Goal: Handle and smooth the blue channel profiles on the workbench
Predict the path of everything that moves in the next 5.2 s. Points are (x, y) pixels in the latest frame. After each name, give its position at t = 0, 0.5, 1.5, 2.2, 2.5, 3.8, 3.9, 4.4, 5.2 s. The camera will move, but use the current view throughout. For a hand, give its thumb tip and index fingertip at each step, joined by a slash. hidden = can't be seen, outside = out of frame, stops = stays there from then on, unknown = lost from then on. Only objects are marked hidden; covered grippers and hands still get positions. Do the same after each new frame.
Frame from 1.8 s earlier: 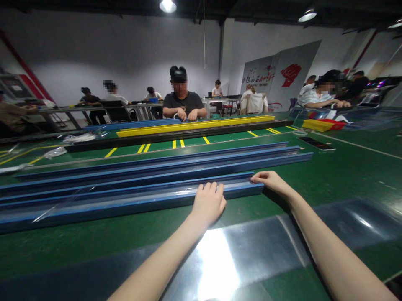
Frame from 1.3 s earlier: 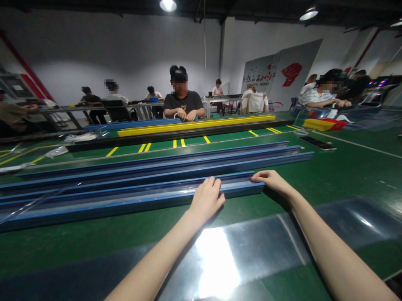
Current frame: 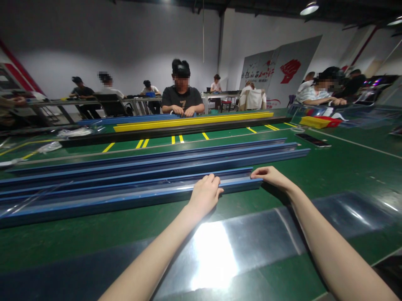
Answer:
left hand: (221, 189)/(218, 187) (222, 190)/(218, 187) (221, 190)/(219, 189) (222, 190)/(218, 191) (222, 190)/(219, 190) (221, 190)/(217, 188) (219, 190)/(215, 187) (213, 191)/(206, 187) (213, 192)/(204, 185)
right hand: (250, 177)/(252, 179) (250, 177)/(252, 178) (249, 175)/(251, 178) (249, 175)/(251, 178) (249, 174)/(250, 177) (230, 173)/(233, 181) (230, 173)/(232, 182) (231, 172)/(235, 182) (247, 169)/(251, 176)

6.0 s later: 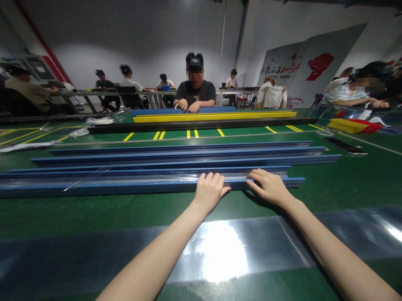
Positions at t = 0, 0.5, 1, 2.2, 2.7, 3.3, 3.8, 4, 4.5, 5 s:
left hand: (230, 189)/(221, 184) (229, 189)/(220, 184) (229, 189)/(220, 184) (229, 189)/(218, 183) (229, 189)/(219, 183) (229, 188)/(219, 183) (228, 186)/(222, 182) (228, 185)/(225, 180) (227, 186)/(221, 175) (228, 186)/(220, 180)
right hand: (247, 181)/(247, 182) (247, 181)/(247, 183) (247, 181)/(247, 182) (247, 182)/(245, 179) (243, 185)/(244, 184) (242, 185)/(245, 185) (243, 184)/(248, 186) (245, 183)/(250, 185) (262, 180)/(268, 183) (253, 185)/(260, 181)

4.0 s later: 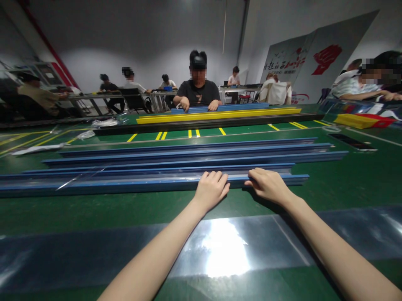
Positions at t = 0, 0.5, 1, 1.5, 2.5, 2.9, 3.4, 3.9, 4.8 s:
long blue channel profile: (161, 182) (167, 181) (167, 180) (168, 180) (173, 181) stops
right hand: (246, 181)/(251, 183) (264, 178)/(270, 181) (254, 183)/(261, 179) (241, 181)/(248, 181) (250, 180)/(257, 182) (249, 182)/(250, 182) (248, 181)/(242, 177) stops

